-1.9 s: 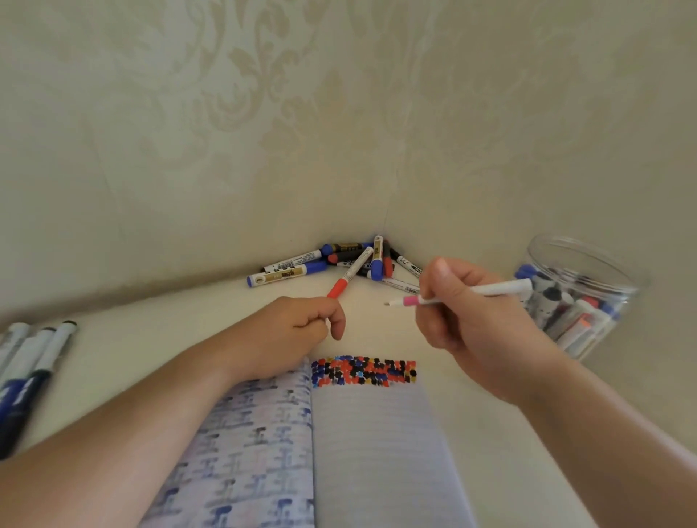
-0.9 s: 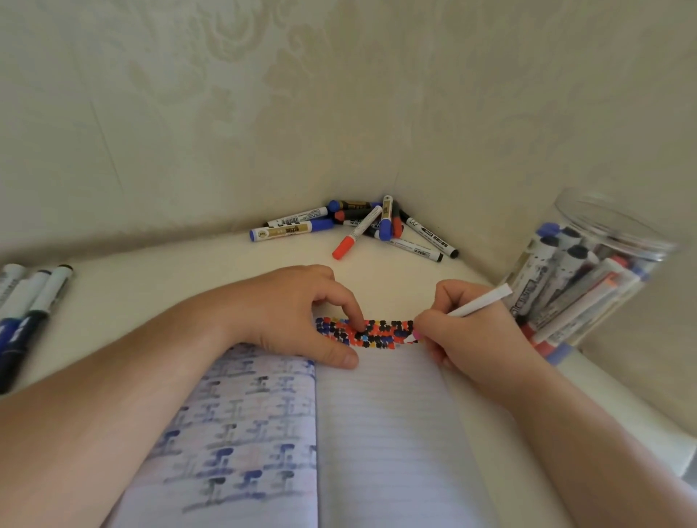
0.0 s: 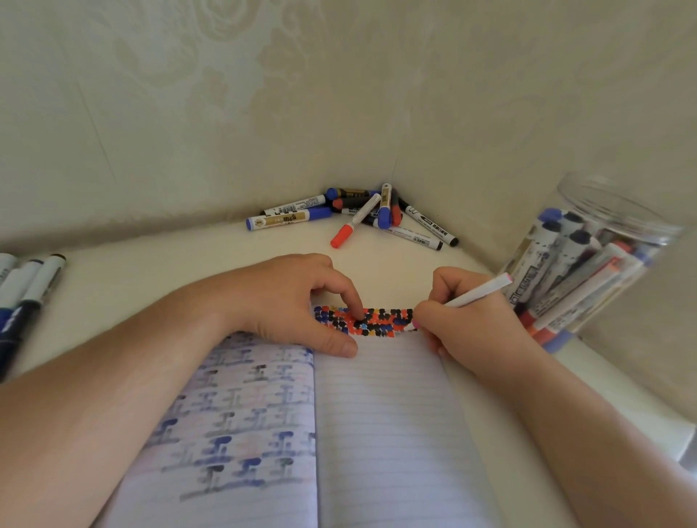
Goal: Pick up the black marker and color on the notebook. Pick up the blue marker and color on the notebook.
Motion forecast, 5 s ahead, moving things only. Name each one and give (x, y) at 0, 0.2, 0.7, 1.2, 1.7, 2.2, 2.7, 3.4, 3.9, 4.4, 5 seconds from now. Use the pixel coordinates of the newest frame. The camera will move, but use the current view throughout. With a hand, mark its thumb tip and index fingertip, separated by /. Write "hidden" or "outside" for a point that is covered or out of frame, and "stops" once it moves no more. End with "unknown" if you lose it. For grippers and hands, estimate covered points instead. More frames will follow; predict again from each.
thin white marker with pink band: (457, 303) (455, 305) (467, 294) (399, 234) (394, 246) (375, 246) (367, 248) (199, 281) (47, 311) stops
red marker: (356, 220) (356, 220) (356, 220) (356, 220) (356, 220) (356, 220) (356, 220) (356, 220) (358, 217) (362, 214) (391, 251)
red marker cap: (342, 236) (342, 236) (342, 236) (342, 236) (342, 236) (342, 236) (342, 236) (345, 235) (347, 234) (331, 229) (327, 245)
left hand: (362, 348)/(370, 313) (362, 348)/(370, 313) (359, 319)/(367, 290) (320, 242)/(329, 240) (324, 249)/(337, 247) (324, 251)/(336, 247) (338, 255)/(348, 256) (78, 307)/(91, 297) (353, 235)/(331, 221) (321, 235)/(331, 234) (381, 265)/(365, 259)
right hand: (420, 312)/(446, 316) (416, 316)/(440, 318) (421, 301)/(445, 309) (389, 231)/(384, 227) (385, 241)/(386, 244) (373, 241)/(372, 246) (349, 244)/(351, 245) (385, 219)/(377, 237) (407, 210)/(392, 222) (367, 218)/(363, 231) (356, 249)/(374, 260)

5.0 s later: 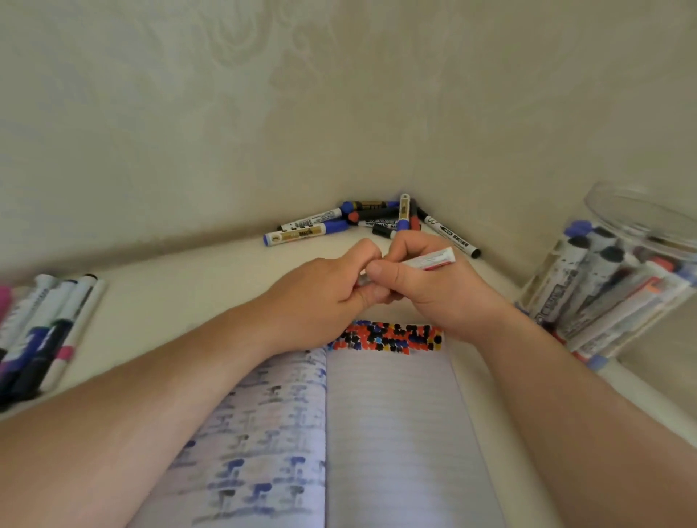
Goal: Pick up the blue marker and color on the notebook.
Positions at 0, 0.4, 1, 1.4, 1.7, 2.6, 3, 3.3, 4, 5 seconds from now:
red marker: (405, 267) (463, 238) (488, 316) (475, 320) (476, 321) (475, 321) (475, 284) (414, 238) (383, 254) (255, 250)
red marker cap: (339, 263) (335, 274) hidden hidden hidden hidden (328, 267) (323, 243) (333, 259) hidden
black whiteboard marker: (401, 235) (401, 235) (401, 235) (401, 235) (401, 235) (401, 235) (401, 235) (401, 235) (401, 235) (416, 241)
left hand: (393, 283)/(377, 276) (375, 313)/(356, 266) (373, 364)/(384, 332) (374, 364)/(383, 333) (373, 365)/(384, 332) (374, 364)/(385, 332) (334, 276)/(344, 257) (330, 256)/(338, 243) (337, 258)/(356, 252) (246, 262)/(248, 229)
right hand: (367, 267)/(386, 278) (434, 216)/(423, 226) (439, 319)/(468, 333) (429, 328)/(455, 342) (433, 329)/(459, 341) (430, 329)/(458, 339) (414, 286)/(432, 280) (404, 232)/(388, 230) (378, 248)/(381, 251) (421, 256)/(417, 228)

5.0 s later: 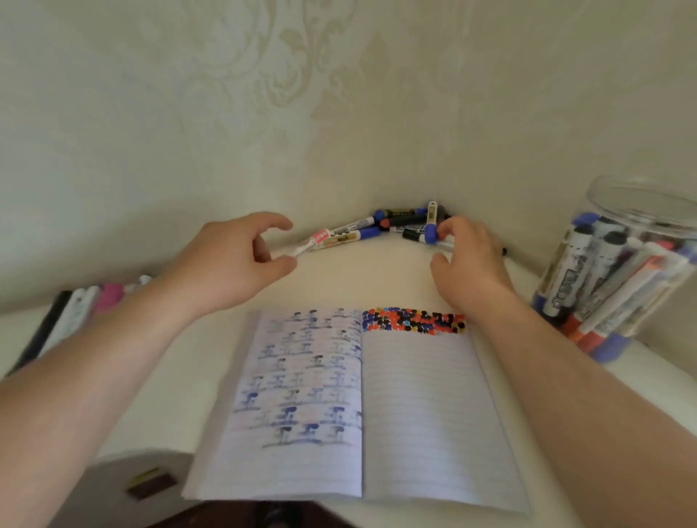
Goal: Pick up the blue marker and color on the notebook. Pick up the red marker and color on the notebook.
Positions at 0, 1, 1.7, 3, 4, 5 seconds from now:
red marker: (300, 249) (157, 299) (174, 312) stops
black whiteboard marker: (440, 243) (422, 262) (404, 239) (509, 297) (500, 304) (499, 286)
black marker cap: (411, 234) (388, 252) hidden hidden hidden (372, 270)
left hand: (293, 260)/(294, 233) (165, 323)/(166, 330) (374, 243)/(369, 254) (405, 343)/(415, 315) (404, 343)/(414, 316) (376, 280)/(387, 268)
right hand: (443, 254)/(439, 230) (446, 265)/(435, 252) (415, 217)/(422, 222) (452, 308)/(476, 316) (453, 316)/(480, 323) (452, 277)/(468, 279)

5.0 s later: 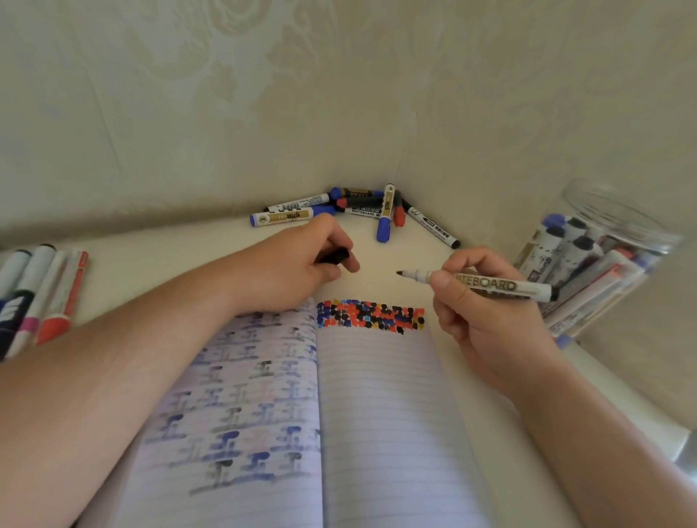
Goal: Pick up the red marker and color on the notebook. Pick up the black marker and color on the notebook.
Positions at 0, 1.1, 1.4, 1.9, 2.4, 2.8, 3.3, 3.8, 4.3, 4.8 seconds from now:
black whiteboard marker: (477, 284) (431, 283) (430, 282) (439, 316) outside (644, 204) (651, 188) (551, 281) stops
black marker cap: (334, 256) (368, 275) (368, 266) (466, 249) outside outside outside (641, 197) (568, 249) (568, 249)
blue marker with gold label: (292, 216) (292, 216) (292, 216) (292, 216) (292, 216) (297, 218) (296, 219) (293, 222) (299, 213) (369, 235)
blue marker cap: (323, 210) (323, 210) (323, 210) (323, 210) (323, 210) (321, 212) (320, 212) (319, 213) (323, 202) (404, 235)
left hand: (338, 267)/(351, 254) (359, 278)/(379, 267) (369, 272)/(387, 252) (369, 266)/(386, 214) (286, 246)/(288, 210) (284, 244)/(288, 212) (284, 242)/(289, 212) (268, 238)/(283, 215) (277, 221)/(273, 228) (362, 247)/(356, 237)
right hand: (430, 272)/(447, 274) (435, 278)/(430, 277) (436, 283)/(429, 275) (434, 320)/(451, 248) outside (660, 163)/(679, 104) (684, 137)/outside (586, 209)/(577, 197) (645, 163)/(618, 180) (382, 212)/(377, 229)

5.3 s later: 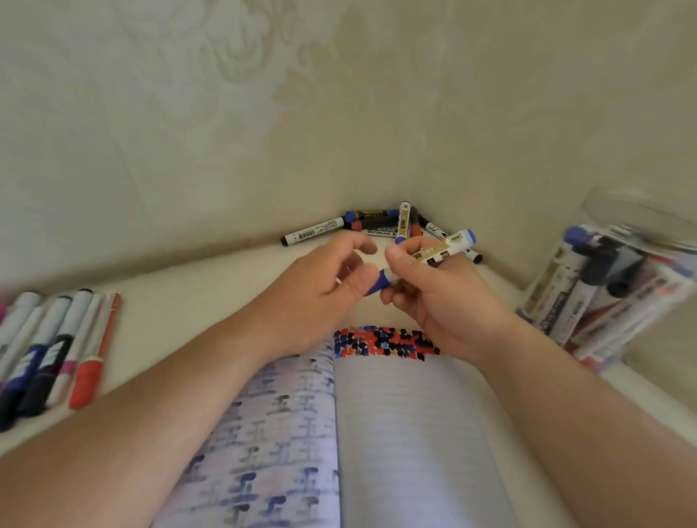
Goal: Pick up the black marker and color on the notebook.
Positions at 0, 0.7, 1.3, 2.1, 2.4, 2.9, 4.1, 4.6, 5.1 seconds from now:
blue marker with gold label: (420, 261) (425, 302) (531, 320) (495, 360) (495, 360) (491, 362) (412, 317) (362, 320) (352, 352)
blue marker cap: (377, 283) (360, 290) (356, 296) (368, 301) (368, 303) (368, 303) (358, 287) (358, 269) (351, 269)
left hand: (377, 266)/(380, 252) (403, 284)/(392, 286) (395, 333)/(392, 278) (404, 391)/(412, 336) (403, 389)/(411, 337) (404, 390)/(412, 337) (362, 291)/(367, 278) (354, 253)/(367, 269) (345, 239)/(353, 269)
right hand: (385, 253)/(393, 263) (382, 263)/(408, 284) (445, 256)/(454, 264) (443, 332)/(474, 347) (445, 337)/(477, 350) (443, 337)/(475, 350) (419, 276)/(411, 278) (428, 266)/(399, 261) (417, 275)/(390, 275)

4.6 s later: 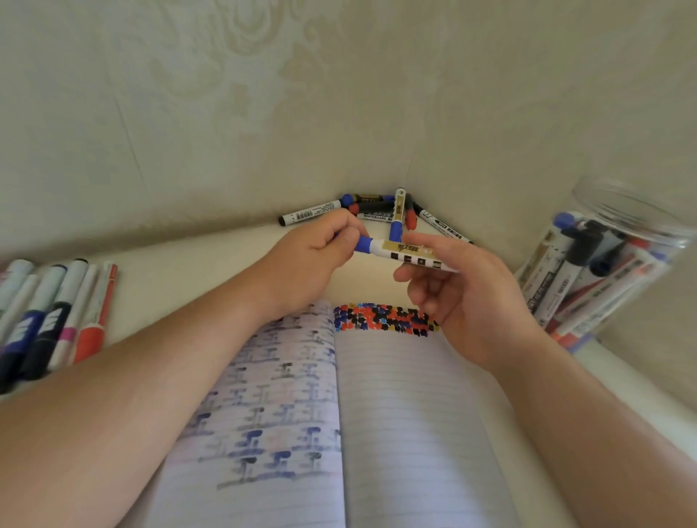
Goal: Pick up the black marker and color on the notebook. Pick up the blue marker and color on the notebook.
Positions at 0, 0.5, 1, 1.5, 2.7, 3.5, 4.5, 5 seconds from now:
blue marker with gold label: (405, 253) (391, 259) (511, 280) outside outside outside (666, 375) outside
blue marker cap: (362, 244) (356, 242) (474, 239) outside outside outside outside outside
clear plastic jar of markers: (599, 266) (599, 266) (599, 266) (594, 280) (669, 397) (628, 372) (594, 366) (554, 351)
left hand: (355, 230)/(367, 247) (349, 216)/(355, 245) (401, 242)/(384, 207) (678, 331)/(542, 218) (688, 492)/(660, 310) (632, 448)/(607, 291) (591, 488)/(567, 293) (479, 443)/(550, 326)
right hand: (426, 245)/(400, 239) (416, 253)/(391, 252) (517, 305)/(512, 263) outside outside outside outside outside/(696, 336)

